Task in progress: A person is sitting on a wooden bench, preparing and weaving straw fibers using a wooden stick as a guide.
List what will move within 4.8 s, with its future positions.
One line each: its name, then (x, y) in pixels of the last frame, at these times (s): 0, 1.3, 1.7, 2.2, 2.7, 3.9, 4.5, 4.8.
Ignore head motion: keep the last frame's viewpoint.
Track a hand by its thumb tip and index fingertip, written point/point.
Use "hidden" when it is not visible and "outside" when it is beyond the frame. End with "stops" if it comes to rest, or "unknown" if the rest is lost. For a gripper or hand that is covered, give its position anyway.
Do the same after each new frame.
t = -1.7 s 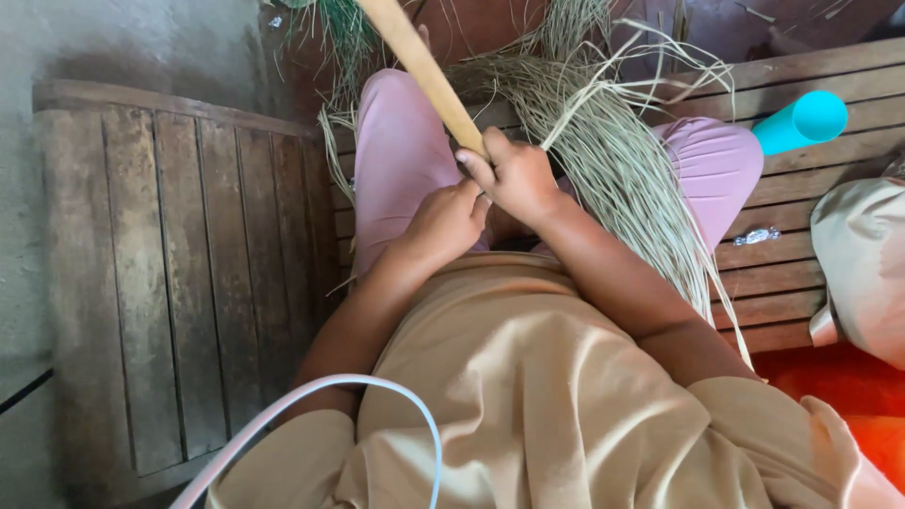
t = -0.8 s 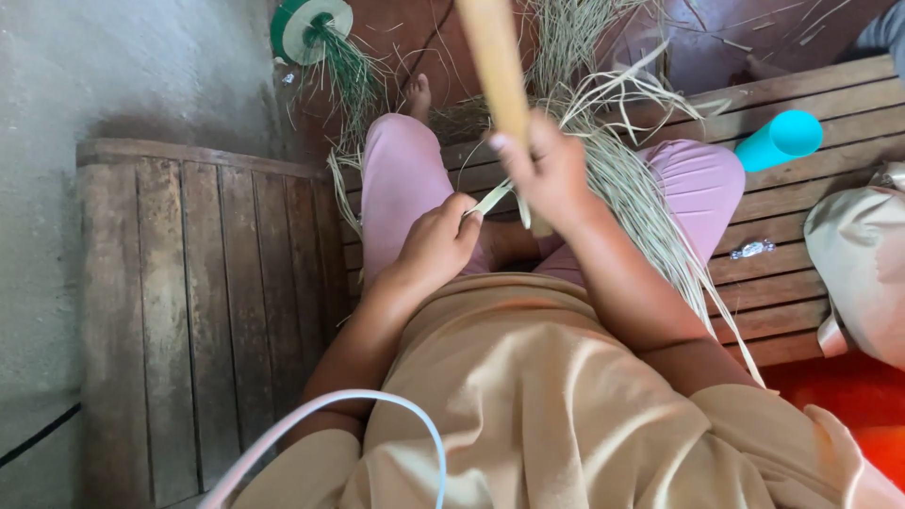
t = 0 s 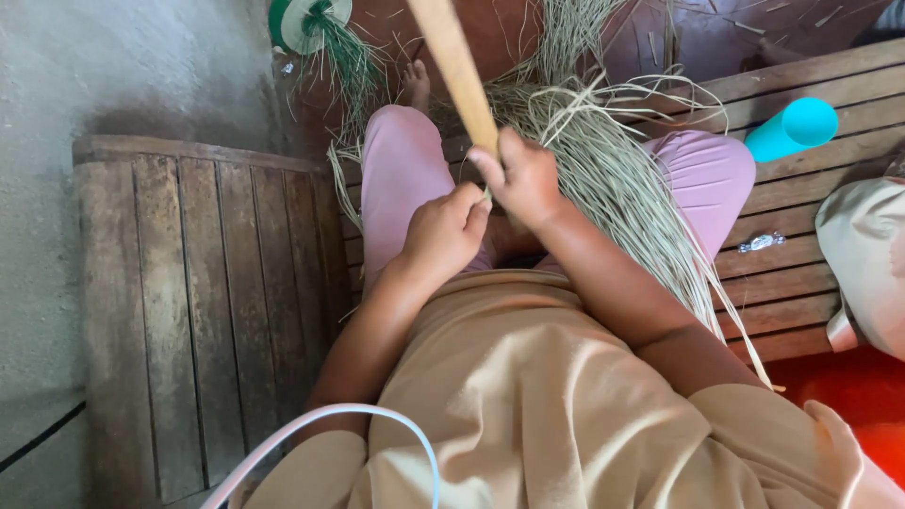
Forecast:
flat wooden stick: (464, 85) (525, 82) (592, 72) (496, 71) (574, 80) (515, 112) (572, 121) (551, 122)
pale split straw strip: (568, 113) (601, 133) (567, 118) (583, 130) (539, 139) (538, 162) (519, 146) (523, 151)
left hand: (484, 208)/(481, 205) (495, 228)/(498, 235) (464, 200)/(464, 204) (474, 209)/(467, 223) (486, 177)/(472, 132) (475, 160)/(476, 153) (420, 143)/(439, 139) (427, 150)/(446, 142)
right hand: (471, 155)/(500, 155) (512, 118)/(539, 126) (575, 96)/(582, 105) (488, 124)/(517, 130) (555, 97)/(560, 112) (501, 147)/(501, 147) (600, 91)/(552, 119) (573, 106)/(522, 125)

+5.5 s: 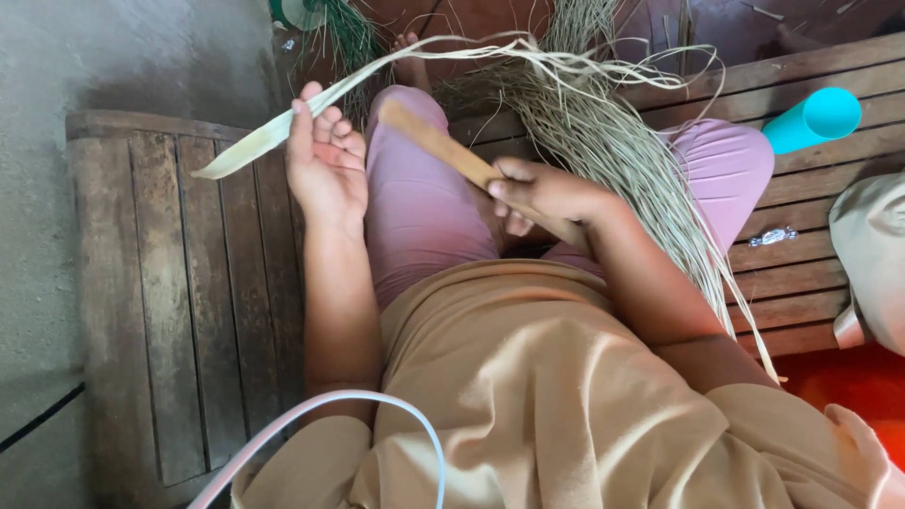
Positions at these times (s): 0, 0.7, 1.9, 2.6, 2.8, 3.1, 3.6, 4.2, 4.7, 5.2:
flat wooden stick: (478, 171) (481, 110) (470, 92) (557, 100) (713, 87) (562, 101) (509, 170) (490, 118) (506, 115) (554, 87)
pale split straw strip: (460, 51) (543, 115) (569, 122) (544, 162) (550, 133) (476, 18) (450, 55) (537, 100) (545, 129) (545, 101)
left hand: (298, 106)/(313, 86) (436, 135)/(454, 123) (439, 105)/(483, 90) (330, 120)/(363, 108) (268, 160)/(312, 157) (298, 106)/(348, 84) (307, 35)/(310, 9) (467, 125)/(467, 88) (432, 118)/(457, 115) (395, 99)/(419, 92)
right hand: (491, 187)/(495, 195) (485, 137)/(472, 130) (487, 130)/(478, 168) (575, 141)/(550, 171) (832, 25)/(726, 72) (586, 80)/(529, 118) (500, 176)/(498, 172) (506, 112)/(481, 171) (519, 121)/(519, 169) (565, 79)/(555, 122)

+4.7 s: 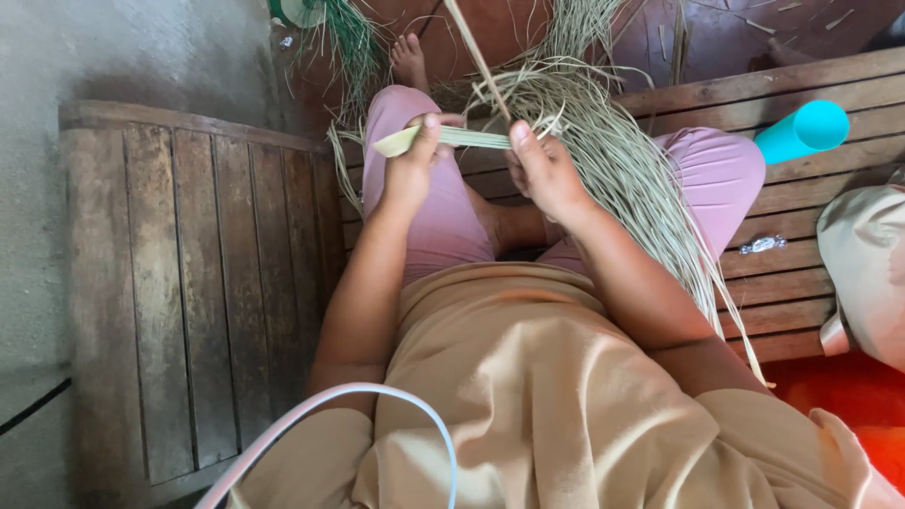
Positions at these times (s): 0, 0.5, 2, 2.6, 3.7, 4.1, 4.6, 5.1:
flat wooden stick: (506, 116) (554, 89) (622, 80) (526, 122) (513, 101) (638, 76) (735, 103) (530, 116)
pale split straw strip: (544, 130) (545, 103) (544, 81) (473, 9) (412, 77) (461, 80) (503, 70) (491, 85)
left hand: (432, 117)/(457, 114) (395, 97)/(419, 91) (378, 172)/(381, 164) (439, 138)/(444, 127) (464, 112)/(466, 93) (374, 67)/(384, 50) (309, 68)/(310, 54) (491, 104)/(494, 88)
right hand: (519, 122)/(517, 169) (565, 81)/(554, 124) (612, 40)/(601, 41) (503, 133)/(485, 152) (499, 133)/(495, 139) (603, 92)/(598, 105) (740, 69)/(744, 67) (492, 129)/(493, 98)

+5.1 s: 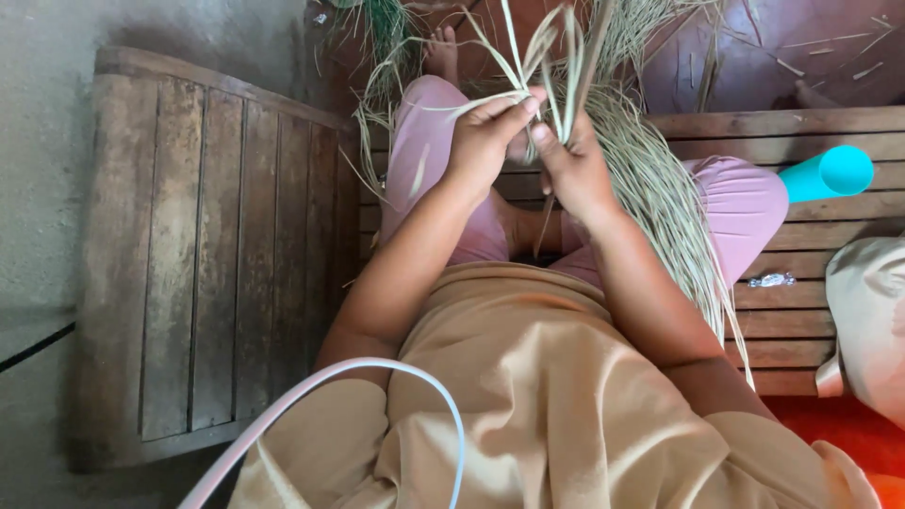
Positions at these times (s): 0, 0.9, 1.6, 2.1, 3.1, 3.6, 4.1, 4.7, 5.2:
flat wooden stick: (573, 120) (663, 106) (809, 142) (632, 101) (619, 87) (658, 64) (693, 44) (561, 173) (638, 85)
pale split straw strip: (537, 85) (549, 126) (650, 60) (583, 80) (581, 81) (566, 55) (537, 47) (548, 38) (545, 44)
left hand: (534, 103)/(539, 88) (443, 76)/(455, 79) (345, 89)/(350, 85) (482, 103)/(482, 122) (559, 131)/(548, 111) (533, 109)/(495, 40) (507, 117)/(508, 126) (532, 102)/(537, 88) (504, 111)/(509, 100)
right hand: (534, 129)/(537, 97) (630, 159)/(630, 166) (902, 98)/(887, 98) (634, 56)/(606, 61) (625, 7)/(608, 15) unknown

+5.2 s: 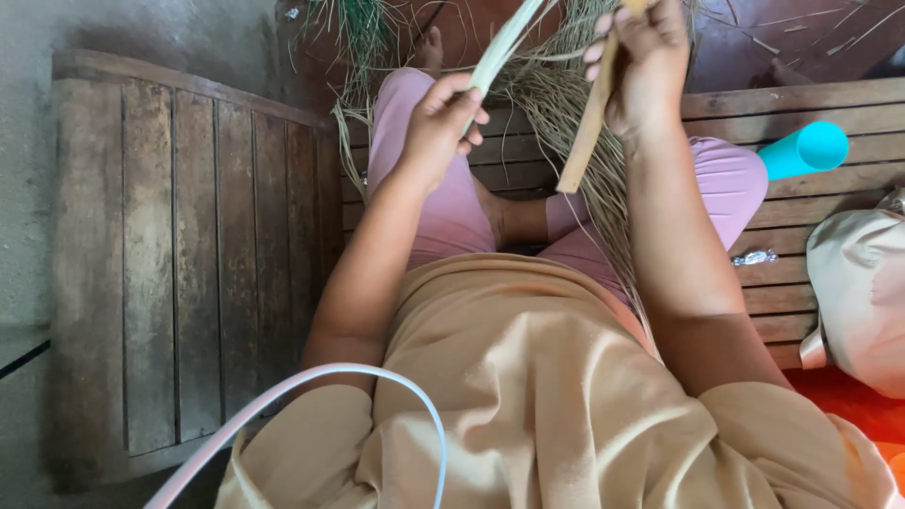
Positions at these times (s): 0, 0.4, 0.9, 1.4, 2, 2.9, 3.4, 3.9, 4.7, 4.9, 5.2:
flat wooden stick: (611, 64) (537, 166) (540, 155) (528, 147) (513, 105) (543, 136) (508, 115) (497, 151) (524, 141) (523, 116) (519, 133)
pale split straw strip: (516, 25) (483, 13) (469, 11) (598, 89) (610, 120) (594, 54) (599, 149) (554, 154) (572, 74) (592, 112) (581, 140)
left hand: (478, 96)/(483, 85) (477, 98)/(474, 81) (468, 89)/(461, 56) (513, 142)/(504, 106) (497, 104)/(509, 90) (440, 95)/(473, 77) (494, 109)/(519, 108) (425, 102)/(457, 96) (410, 79)/(467, 69) (479, 110)/(504, 88) (468, 113)/(486, 87)
right hand: (609, 21)/(616, 17) (533, 148)/(518, 134) (547, 158)/(537, 157) (529, 140)/(519, 158) (508, 108)/(497, 121) (533, 146)/(538, 148) (506, 111)/(500, 121) (500, 165)/(497, 195) (517, 160)/(520, 162) (533, 111)/(511, 151) (530, 132)/(513, 173)

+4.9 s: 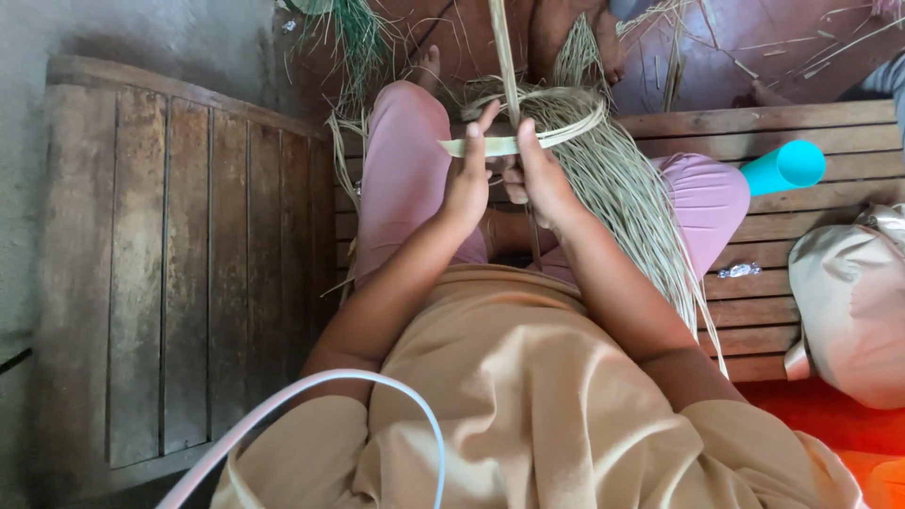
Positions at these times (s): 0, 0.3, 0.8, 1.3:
flat wooden stick: (516, 127) (512, 144) (581, 124) (552, 106)
pale split straw strip: (583, 124) (573, 151) (543, 147) (486, 123)
left hand: (473, 121)/(498, 100) (462, 123)/(480, 98) (321, 108)/(340, 92) (528, 144)/(521, 107)
right hand: (526, 122)/(504, 161) (523, 142)/(506, 183) (599, 129)/(574, 170) (560, 105)/(524, 145)

